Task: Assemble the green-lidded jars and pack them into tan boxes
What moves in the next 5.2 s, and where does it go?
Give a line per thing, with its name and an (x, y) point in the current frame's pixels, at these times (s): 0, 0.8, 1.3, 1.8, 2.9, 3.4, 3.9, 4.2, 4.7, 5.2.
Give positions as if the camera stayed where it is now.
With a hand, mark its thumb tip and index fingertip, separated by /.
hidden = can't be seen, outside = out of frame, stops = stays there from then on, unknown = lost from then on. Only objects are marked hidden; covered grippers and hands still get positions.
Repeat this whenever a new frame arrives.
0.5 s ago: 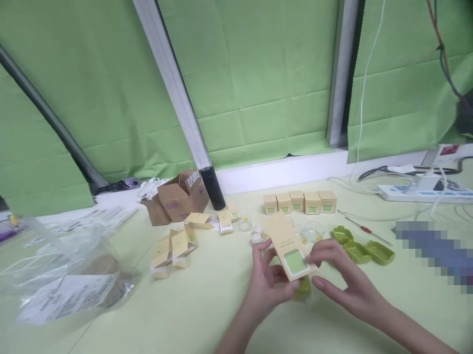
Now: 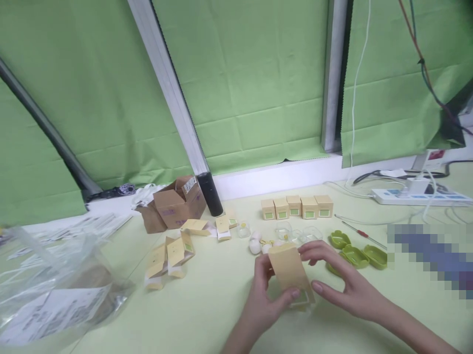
tan box with green label: (291, 277) (322, 307) (310, 296) (304, 289) (301, 288) (301, 288) (301, 290) (266, 233) (255, 208) (257, 210)
assembled green-lidded jar: (299, 283) (298, 261) hidden hidden hidden hidden hidden hidden hidden hidden
left hand: (293, 284)/(277, 256) (323, 333)/(303, 288) (305, 307)/(296, 280) (304, 302)/(283, 264) (310, 307)/(293, 271) (312, 309)/(294, 274) (312, 314)/(293, 270) (263, 237)/(258, 222) (263, 209)/(259, 200) (276, 269)/(279, 246)
right hand: (312, 275)/(302, 256) (309, 267)/(303, 247) (308, 291)/(305, 290) (307, 264)/(296, 264) (297, 267)/(289, 269) (296, 269)/(290, 272) (294, 268)/(290, 263) (301, 260)/(294, 261) (290, 272)/(287, 276) (343, 270)/(338, 268)

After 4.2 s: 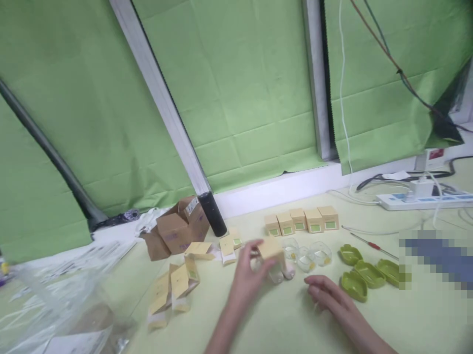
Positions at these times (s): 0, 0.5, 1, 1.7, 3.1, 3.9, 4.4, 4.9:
tan box with green label: (272, 255) (260, 226) stops
green lid: (353, 286) (353, 286) (356, 285) (312, 323) (298, 291) (316, 296) (318, 299) (316, 309)
left hand: (270, 259)/(263, 243) (268, 226)/(263, 217) (288, 294)/(288, 267) (288, 249)/(283, 241) (309, 310)/(290, 282) (312, 305)/(309, 285) (311, 302)/(319, 302) (312, 307)/(310, 311)
right hand: (313, 284)/(306, 284) (303, 298)/(301, 302) (360, 292)/(355, 290) (332, 333)/(314, 330) (320, 279)/(311, 270) (321, 297)/(319, 300) (318, 297)/(318, 306) (322, 328)/(308, 297)

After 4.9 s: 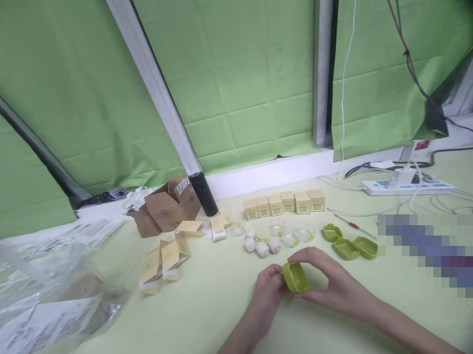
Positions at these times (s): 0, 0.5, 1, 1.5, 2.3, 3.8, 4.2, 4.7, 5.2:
green lid: (295, 277) (292, 281) (290, 272) (286, 274) (293, 289) (300, 296) (301, 296) (288, 280) (288, 282)
pale pink round toy: (274, 246) (274, 246) (279, 240) (294, 263) (295, 282) (300, 291) (301, 292) (288, 276) (289, 269)
left hand: (291, 275)/(290, 279) (288, 283)/(297, 274) (289, 280)/(282, 262) (280, 265)/(284, 261) (291, 282)/(298, 272) (293, 295)/(301, 290) (294, 298)/(302, 290) (286, 281)/(294, 262) (280, 265)/(291, 270)
right hand: (299, 292)/(289, 267) (299, 269)/(284, 246) (280, 249)/(275, 239) (292, 273)/(285, 255) (300, 290)/(281, 281) (303, 300)/(293, 298) (300, 298)/(293, 299) (300, 286)/(288, 254) (294, 293)/(287, 265)

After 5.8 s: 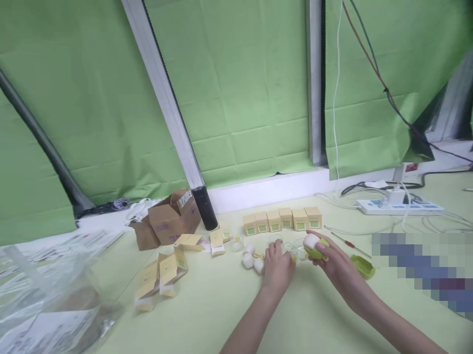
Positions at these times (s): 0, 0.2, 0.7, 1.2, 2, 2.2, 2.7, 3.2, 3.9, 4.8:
green lid: (317, 250) (308, 250) (293, 300) stops
pale pink round toy: (310, 242) (301, 254) hidden hidden hidden hidden hidden hidden hidden hidden
clear plastic jar: (289, 255) (292, 286) (289, 312) (292, 315) stops
tan box with green label: (168, 272) (168, 272) (168, 272) (168, 272) (218, 256) (255, 257) (269, 274) (268, 265) (280, 275) (258, 269)
left hand: (298, 264)/(300, 262) (298, 299)/(298, 287) (305, 326)/(289, 291) (294, 322)/(279, 275) (214, 268)/(199, 243) (256, 266)/(240, 241) (272, 285)/(261, 265) (280, 291)/(260, 260) (275, 284)/(269, 269) (266, 278)/(249, 256)
right hand: (317, 244)/(308, 232) (306, 254)/(300, 240) (302, 318)/(280, 293) (302, 323)/(283, 315) (299, 320)/(281, 270) (297, 313)/(286, 262) (297, 317)/(285, 278) (301, 311)/(290, 293) (302, 303)/(301, 299) (303, 327)/(287, 283)

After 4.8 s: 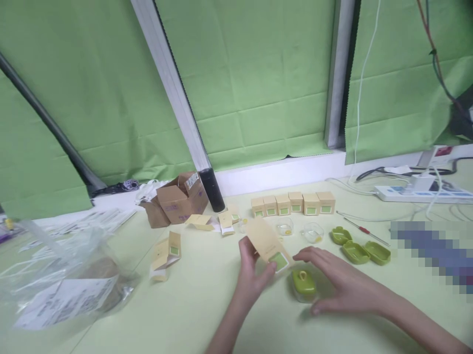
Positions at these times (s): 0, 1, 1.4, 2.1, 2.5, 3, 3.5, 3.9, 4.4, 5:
green lid: (304, 281) (309, 272) hidden hidden hidden hidden hidden hidden hidden hidden
green lid: (355, 253) (355, 253) (355, 253) (355, 253) (355, 253) (355, 253) (355, 253) (355, 253) (355, 253) (330, 257)
tan box with green label: (270, 250) (310, 284) (307, 280) (307, 279) (307, 279) (303, 277) (350, 197) (347, 199) stops
small yellow plastic key: hidden hidden hidden hidden (277, 239) (277, 239) (277, 239) (277, 239) (303, 241) (362, 247)
left hand: (277, 259)/(258, 236) (307, 303)/(302, 259) (305, 305)/(301, 266) (305, 304)/(289, 271) (307, 306)/(291, 263) (306, 303)/(287, 258) (297, 297)/(293, 269) (276, 266)/(277, 253) (322, 253)/(330, 246) (328, 264)/(323, 258)
right hand: (313, 304)/(297, 263) (310, 282)/(302, 268) (308, 264)/(304, 263) (306, 266)/(295, 253) (302, 261)/(295, 263) (307, 292)/(297, 264) (344, 188)/(346, 183) (315, 215)/(305, 213) (291, 260)/(288, 254) (355, 247)/(353, 249)

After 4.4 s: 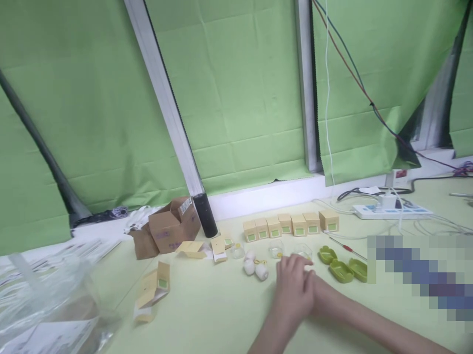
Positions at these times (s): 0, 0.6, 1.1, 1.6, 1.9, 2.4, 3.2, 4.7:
green lid: (341, 271) (320, 279) (288, 293) (296, 297) (298, 301) (301, 303) (302, 298) (291, 298)
white round toy: (262, 271) (262, 271) (262, 271) (262, 271) (262, 271) (262, 271) (262, 271) (293, 268)
small yellow plastic key: (293, 264) (338, 264) (294, 284) hidden hidden hidden hidden hidden
left hand: (311, 275)/(317, 267) (318, 286)/(314, 281) (278, 282)/(286, 278) (288, 290)/(300, 295) (292, 292)/(304, 307) (297, 299)/(299, 307) (298, 301)/(291, 303) (278, 286)/(290, 286)
right hand: (285, 285)/(282, 279) (334, 265)/(335, 267) (299, 290)/(295, 290) (301, 296)/(302, 305) (302, 301)/(302, 314) (305, 296)/(308, 309) (303, 314)/(292, 283) (294, 273)/(288, 255)

